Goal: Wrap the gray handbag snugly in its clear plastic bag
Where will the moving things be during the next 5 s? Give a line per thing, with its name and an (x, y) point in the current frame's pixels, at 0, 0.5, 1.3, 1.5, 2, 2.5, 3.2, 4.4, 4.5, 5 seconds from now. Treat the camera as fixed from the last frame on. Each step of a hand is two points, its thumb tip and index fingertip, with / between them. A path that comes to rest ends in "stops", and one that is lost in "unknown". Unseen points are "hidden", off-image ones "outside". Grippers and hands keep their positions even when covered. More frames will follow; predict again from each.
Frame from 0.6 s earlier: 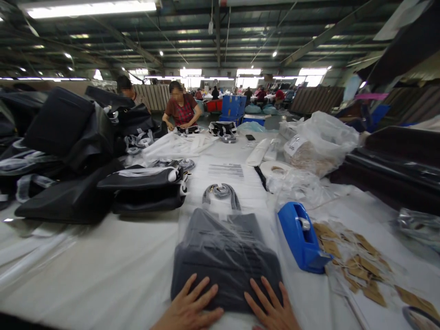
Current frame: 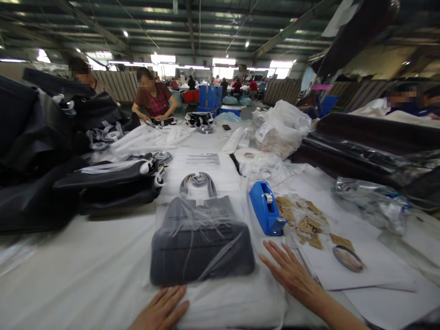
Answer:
gray handbag in clear plastic bag: (201, 237) (205, 234) (199, 244) (200, 243) (199, 246) (199, 249) (197, 248) (193, 246) (193, 247) (197, 246)
left hand: (173, 317)/(188, 302) (115, 302)/(151, 270) (125, 277)/(128, 291) (127, 269)/(131, 278) (128, 270)/(133, 274) (134, 268)/(139, 267) (187, 283)/(200, 265) (200, 286)/(201, 268) stops
right hand: (277, 263)/(260, 255) (253, 272)/(244, 280) (254, 268)/(251, 268) (255, 259)/(253, 261) (255, 253)/(252, 255) (260, 260)/(247, 251) (259, 261)/(247, 252) (280, 209)/(278, 215) (284, 213)/(282, 219) (271, 247)/(272, 256)

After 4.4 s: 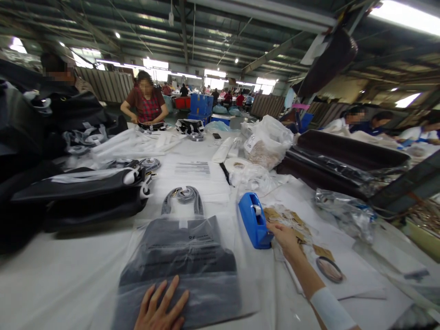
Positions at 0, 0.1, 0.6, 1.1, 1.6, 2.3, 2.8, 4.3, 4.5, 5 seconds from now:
left hand: (186, 313)/(188, 291) (186, 313)/(188, 292) (184, 314)/(188, 290) (181, 314)/(185, 289) (179, 311)/(185, 287) (129, 305)/(142, 286) (128, 305)/(142, 285) (128, 300)/(139, 277) (126, 302)/(139, 278) (135, 305)/(149, 281)
right hand: (268, 222)/(266, 228) (272, 227)/(271, 232) (260, 264)/(261, 273) (214, 274)/(214, 277) (208, 261)/(215, 251) (249, 237)/(247, 237) (268, 229)/(268, 233) (145, 285)/(139, 277) (147, 294)/(152, 276) (158, 291)/(148, 278)

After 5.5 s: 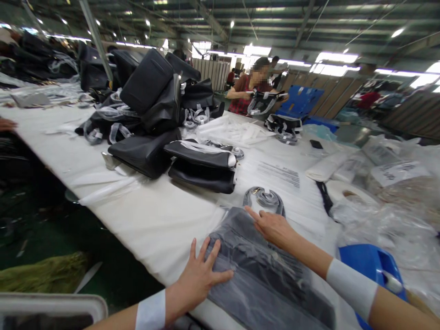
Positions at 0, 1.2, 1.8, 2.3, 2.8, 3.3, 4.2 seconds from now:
gray handbag in clear plastic bag: (261, 266) (259, 264) (264, 239) (256, 268) stops
right hand: (255, 225)/(245, 211) (251, 230)/(249, 236) unknown

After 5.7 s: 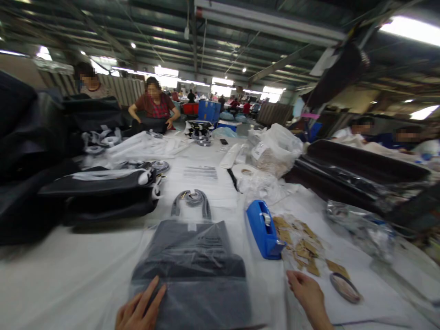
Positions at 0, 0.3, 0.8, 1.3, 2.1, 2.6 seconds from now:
gray handbag in clear plastic bag: (190, 270) (194, 266) (192, 263) (191, 260) (195, 262) (219, 250)
left hand: (151, 302)/(169, 283) (152, 303)/(166, 279) (157, 306)/(164, 281) (163, 301)/(167, 275) (139, 279)/(132, 260) (170, 223)/(169, 228)
right hand: (291, 269)/(291, 278) (211, 283)/(213, 291) (166, 272)/(170, 272) (164, 267)/(160, 259) unknown

